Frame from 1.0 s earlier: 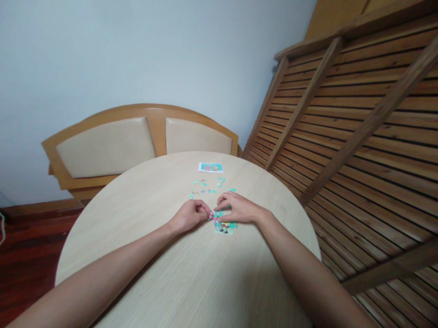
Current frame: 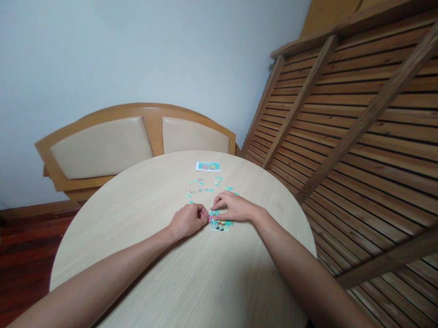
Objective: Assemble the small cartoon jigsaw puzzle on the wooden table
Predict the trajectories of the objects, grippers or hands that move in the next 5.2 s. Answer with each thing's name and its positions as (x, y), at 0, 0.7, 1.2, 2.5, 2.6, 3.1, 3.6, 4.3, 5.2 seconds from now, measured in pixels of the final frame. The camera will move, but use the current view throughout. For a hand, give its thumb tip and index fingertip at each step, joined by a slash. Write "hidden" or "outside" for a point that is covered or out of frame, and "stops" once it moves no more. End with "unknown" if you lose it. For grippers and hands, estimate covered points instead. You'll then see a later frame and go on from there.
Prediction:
pink puzzle piece: hidden hidden (233, 199) (236, 201) (236, 201) (224, 198) (211, 208) (208, 217) (208, 217)
left hand: (206, 218)/(206, 220) (200, 224)/(212, 221) (200, 226)/(213, 226) (202, 221)/(212, 221) (203, 218)/(212, 219) (207, 207)/(209, 208) (208, 205)/(209, 208) (203, 215)/(207, 217) (205, 216)/(208, 217)
right hand: (214, 220)/(211, 212) (220, 205)/(216, 202) (238, 195)/(236, 195) (237, 204)/(236, 200) (237, 205)/(235, 200) (223, 201)/(224, 200) (210, 212)/(211, 209) (215, 223)/(209, 214) (215, 223)/(209, 215)

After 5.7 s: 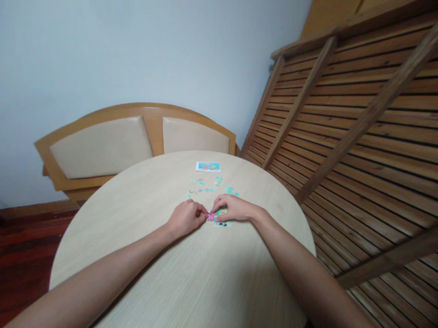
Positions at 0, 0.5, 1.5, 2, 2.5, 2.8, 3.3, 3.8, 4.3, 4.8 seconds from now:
teal puzzle piece with pink tip: hidden (225, 195) (223, 197) (209, 202) (208, 200) (209, 202) (209, 207) (206, 209) (208, 212) (208, 214)
left hand: (204, 215)/(208, 216) (205, 213)/(208, 213) (208, 217)/(214, 215) (208, 204)/(209, 204) (209, 202)/(208, 204) (206, 201)/(208, 203) (208, 202)/(207, 205) (204, 203)/(206, 206) (207, 208)/(208, 211) (207, 211)/(210, 211)
right hand: (215, 223)/(210, 215) (228, 197)/(226, 197) (223, 199)/(222, 197) (208, 203)/(210, 202) (208, 204)/(209, 202) (209, 205)/(211, 205) (208, 211)/(211, 206) (214, 218)/(211, 207) (213, 224)/(208, 210) (213, 223)/(208, 210)

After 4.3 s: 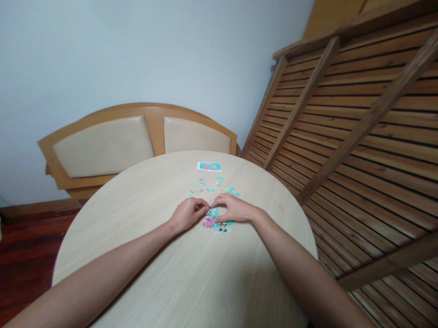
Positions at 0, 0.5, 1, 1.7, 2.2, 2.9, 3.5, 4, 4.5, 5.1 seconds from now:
green patterned puzzle piece: (195, 191) (195, 191) (195, 191) (195, 191) (195, 191) (195, 192) (200, 201) (201, 207) (204, 214) (209, 219)
left hand: (208, 208)/(209, 211) (208, 211)/(211, 211) (208, 211)/(210, 212) (208, 213)/(209, 214) (210, 216)/(208, 218) (196, 196)/(198, 192) (200, 202)/(200, 203) (200, 209)/(202, 204) (203, 217)/(208, 211) (211, 220)/(215, 218)
right hand: (214, 224)/(209, 210) (214, 223)/(209, 211) (214, 223)/(210, 211) (213, 224)/(210, 211) (214, 224)/(212, 212) (214, 224)/(210, 211) (215, 222)/(211, 210) (217, 215)/(214, 205) stops

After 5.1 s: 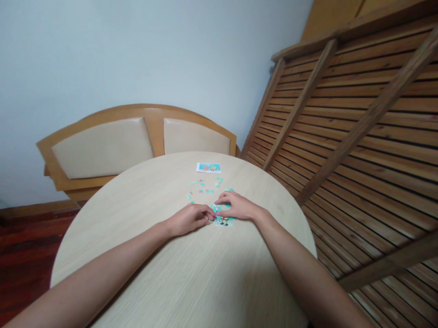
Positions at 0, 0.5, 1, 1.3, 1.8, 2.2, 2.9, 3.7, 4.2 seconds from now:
yellow-green puzzle piece with dark spot: (192, 192) (192, 192) (192, 192) (192, 192) (192, 192) (192, 192) (198, 202) (200, 209) (205, 219)
left hand: (210, 221)/(215, 219) (214, 224)/(218, 221) (215, 225)/(218, 222) (216, 226)/(217, 222) (212, 224)/(216, 227) (209, 215)/(212, 217) (199, 205)/(202, 201) (199, 211)/(204, 207) (205, 223)/(210, 219)

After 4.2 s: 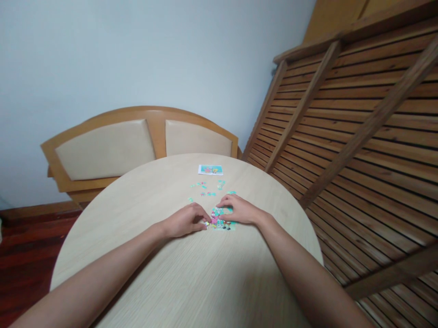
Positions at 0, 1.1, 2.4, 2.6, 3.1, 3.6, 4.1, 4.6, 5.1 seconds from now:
teal and pink puzzle piece: (203, 194) (203, 194) (205, 203) (206, 208) (207, 210) (208, 211) stops
left hand: (207, 228)/(212, 224) (213, 231)/(213, 231) (203, 208)/(206, 202) (203, 210)/(208, 205) (205, 212)/(208, 206) (206, 213)/(209, 207) (206, 214)/(211, 207) (207, 212)/(211, 208) (209, 212)/(212, 208)

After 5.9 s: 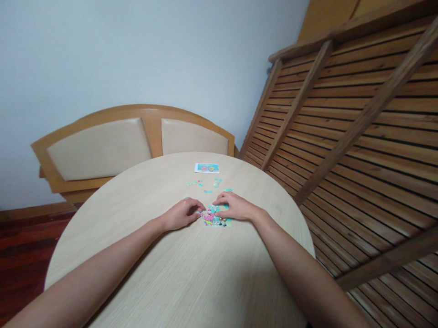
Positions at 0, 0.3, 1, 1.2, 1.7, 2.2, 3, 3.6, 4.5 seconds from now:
left hand: (200, 215)/(204, 211) (199, 216)/(204, 214) (199, 216)/(203, 215) (201, 215)/(204, 214) (203, 215)/(205, 214) (203, 215)/(206, 215) (203, 215)/(205, 214) (203, 214)/(205, 212) (192, 205)/(194, 202)

